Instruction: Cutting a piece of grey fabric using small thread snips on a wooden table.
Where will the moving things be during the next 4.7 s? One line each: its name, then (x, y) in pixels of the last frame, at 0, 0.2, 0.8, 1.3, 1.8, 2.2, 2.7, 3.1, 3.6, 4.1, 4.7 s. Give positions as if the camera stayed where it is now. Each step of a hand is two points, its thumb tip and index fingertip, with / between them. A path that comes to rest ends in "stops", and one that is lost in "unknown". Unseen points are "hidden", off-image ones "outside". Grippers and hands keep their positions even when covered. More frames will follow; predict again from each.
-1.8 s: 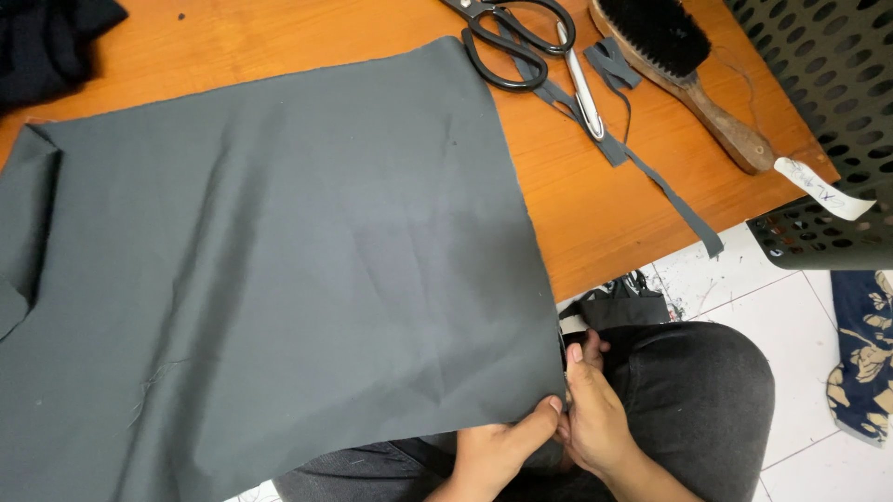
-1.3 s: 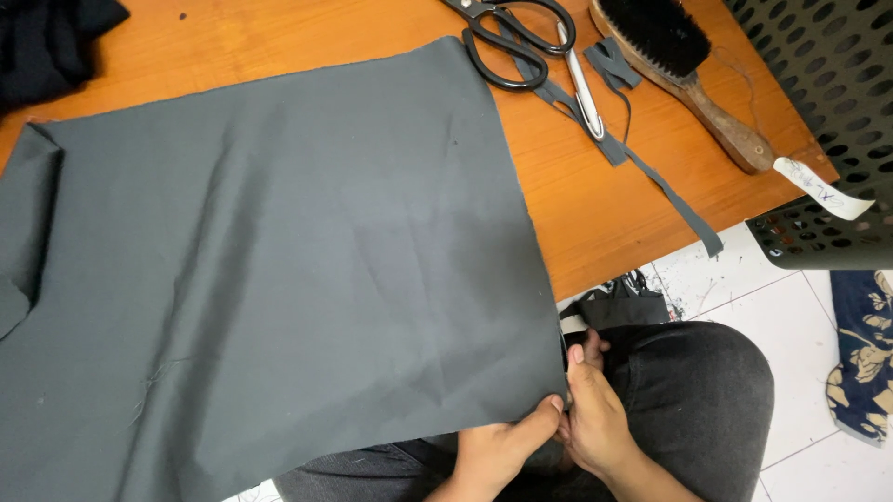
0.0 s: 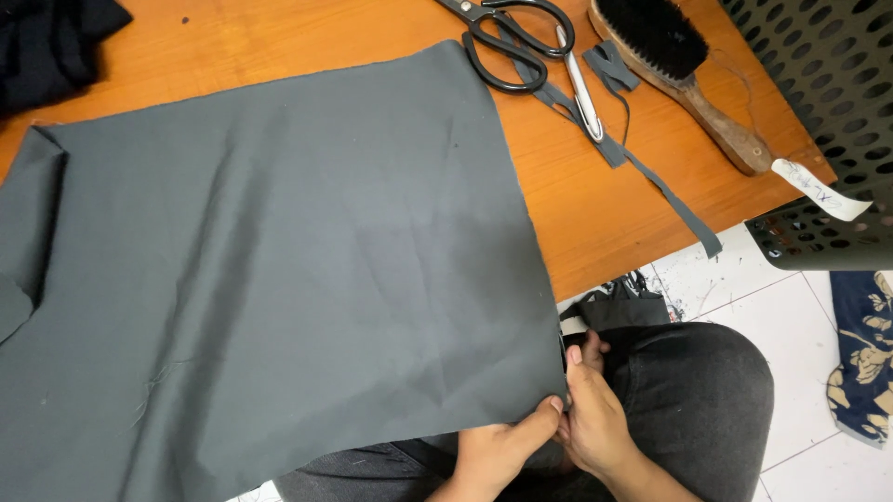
large grey fabric piece: (279, 275) (279, 274) (281, 273) (281, 273) (281, 274) (281, 279) (258, 306) (230, 310) (268, 292) (263, 307) (276, 320)
small black and white thread snips: (564, 363) (564, 361) (563, 357) (562, 352) (564, 352) (618, 356) (643, 355) (600, 373) (611, 366) (623, 385) (623, 396)
left hand: (551, 397)/(548, 397) (552, 397)/(549, 396) (551, 396)/(546, 393) (553, 398)/(550, 377) (554, 399)/(553, 377) (554, 397)/(547, 396) (501, 368)/(499, 344) (519, 382)/(503, 343) (546, 380)/(530, 352) (548, 396)/(524, 371) (562, 407)/(544, 388)
right hand: (576, 352)/(568, 322) (576, 355)/(589, 325) (578, 350)/(591, 333) (579, 344)/(592, 340) (581, 346)/(588, 331) (647, 334)/(600, 367) (611, 327)/(605, 328) (550, 367)/(551, 373) (590, 357)/(568, 370) (584, 382)/(573, 381) (577, 399)/(573, 401)

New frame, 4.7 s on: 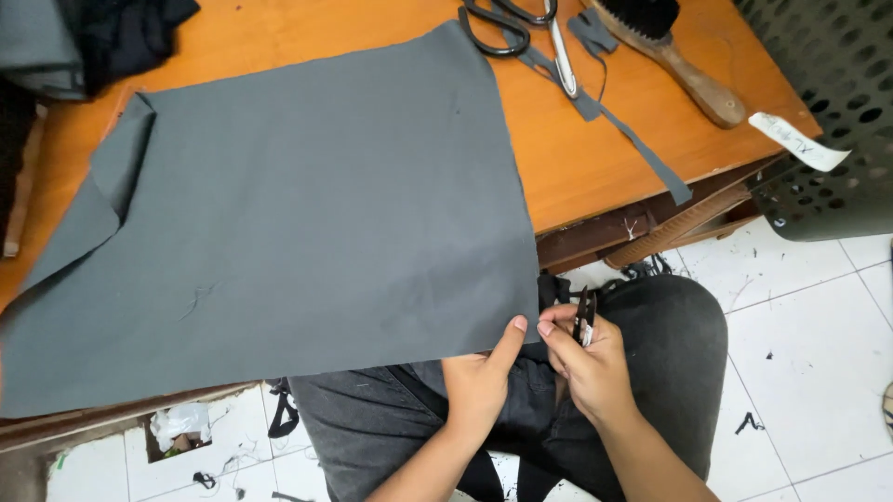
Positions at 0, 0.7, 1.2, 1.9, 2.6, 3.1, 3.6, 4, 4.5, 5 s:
large grey fabric piece: (283, 220) (289, 213) (313, 210) (309, 217) (308, 216) (310, 216) (310, 217) (308, 216) (311, 216) (297, 202)
small black and white thread snips: (585, 322) (564, 352) (549, 365) (548, 365) (546, 368) (543, 367) (547, 370) (544, 369) (541, 366) (563, 335)
left hand: (520, 319)/(507, 305) (528, 324)/(509, 312) (538, 321)/(524, 352) (537, 326)/(530, 367) (532, 328)/(524, 371) (534, 327)/(531, 378) (535, 330)/(530, 370) (533, 329)/(529, 367) (533, 329)/(528, 369) (496, 323)/(528, 336)
right hand: (543, 324)/(539, 325) (574, 332)/(541, 362) (561, 348)/(540, 391) (560, 348)/(542, 394) (559, 347)/(528, 391) (558, 349)/(538, 397) (559, 350)/(537, 400) (557, 350)/(538, 397) (556, 349)/(535, 395) (574, 317)/(544, 345)

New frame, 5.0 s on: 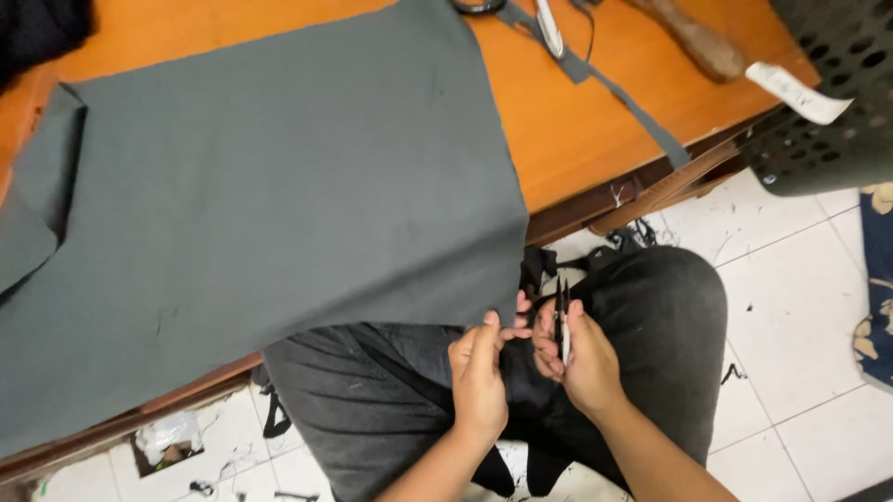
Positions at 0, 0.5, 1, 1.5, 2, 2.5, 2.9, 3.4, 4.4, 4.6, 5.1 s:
large grey fabric piece: (261, 202) (257, 199) (256, 218) (275, 221) (293, 217) (301, 214) (302, 216) stops
left hand: (493, 315)/(528, 325) (453, 284)/(428, 264) (484, 299)/(464, 268) (514, 280)/(499, 260) (538, 289)/(505, 265) (542, 289)/(534, 298) (548, 297)/(525, 291) (543, 297)/(520, 295) stops
right hand: (574, 300)/(544, 331) (566, 294)/(540, 320) (568, 301)/(526, 323) (569, 302)/(521, 315) (570, 297)/(552, 363) (570, 295)/(551, 347) (569, 296)/(545, 354) (571, 297)/(550, 360) (573, 300)/(558, 356) (572, 301)/(559, 359) (571, 303)/(552, 367)

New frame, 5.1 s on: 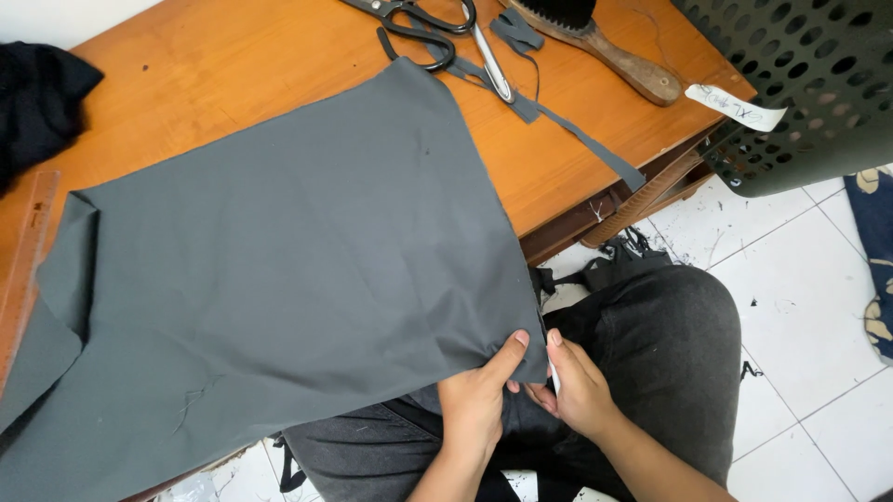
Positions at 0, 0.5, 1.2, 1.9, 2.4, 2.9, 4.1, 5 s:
left hand: (520, 333)/(503, 332) (520, 334)/(500, 327) (521, 335)/(502, 332) (521, 338)/(502, 338) (522, 340)/(503, 340) (520, 340)/(505, 338) (523, 344)/(500, 352) (520, 346)/(498, 358)
right hand: (548, 331)/(539, 396) (548, 332)/(535, 401) (548, 330)/(537, 394) (546, 324)/(534, 376) (548, 324)/(540, 390) (547, 324)/(535, 386) (545, 324)/(532, 379) (545, 321)/(530, 371)

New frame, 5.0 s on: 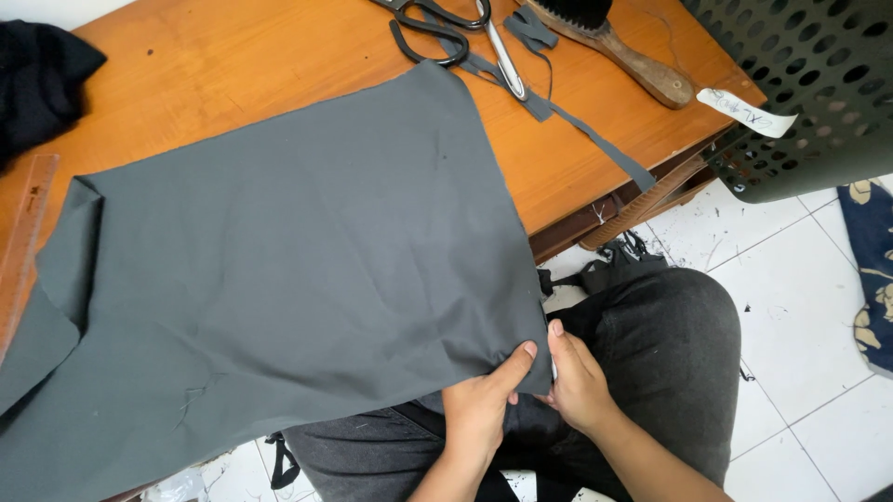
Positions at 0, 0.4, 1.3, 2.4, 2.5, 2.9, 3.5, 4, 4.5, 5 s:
left hand: (527, 345)/(505, 357) (529, 345)/(506, 357) (529, 347)/(500, 377) (528, 347)/(496, 319) stops
right hand: (552, 320)/(535, 370) (550, 323)/(535, 375) (552, 319)/(518, 359) (551, 318)/(506, 336) (553, 317)/(509, 332) (551, 317)/(514, 354) (553, 317)/(506, 327) (552, 318)/(510, 335) (554, 312)/(510, 316) (550, 315)/(529, 361)

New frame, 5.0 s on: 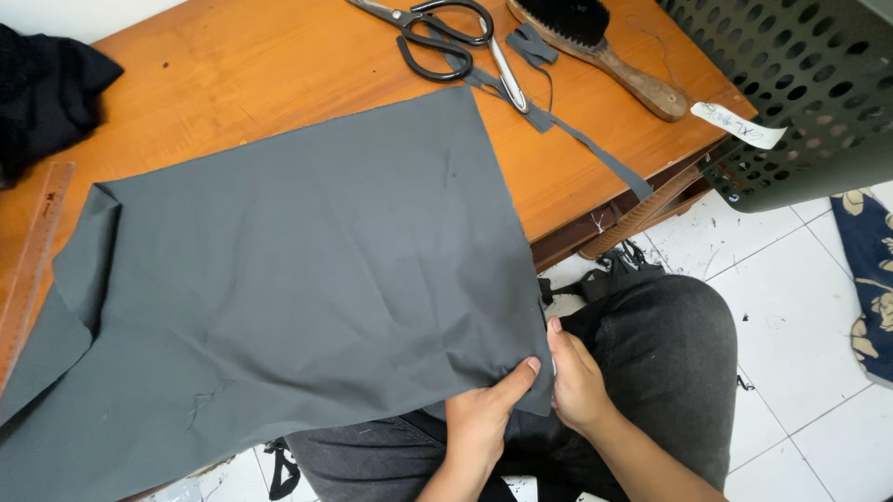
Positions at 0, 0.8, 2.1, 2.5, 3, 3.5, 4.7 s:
small black and white thread snips: (551, 354) (552, 355) (549, 344) (549, 340) (549, 340) (549, 340) (571, 337)
left hand: (531, 358)/(500, 327) (533, 361)/(502, 330) (535, 363)/(507, 333) (535, 365)/(503, 332) (536, 367)/(508, 337) (539, 371)/(504, 336) (534, 373)/(505, 367)
right hand: (552, 320)/(531, 365) (556, 321)/(509, 326) (557, 318)/(509, 323) (558, 317)/(516, 325) (557, 316)/(515, 322) (559, 316)/(518, 325) (591, 323)/(558, 353)

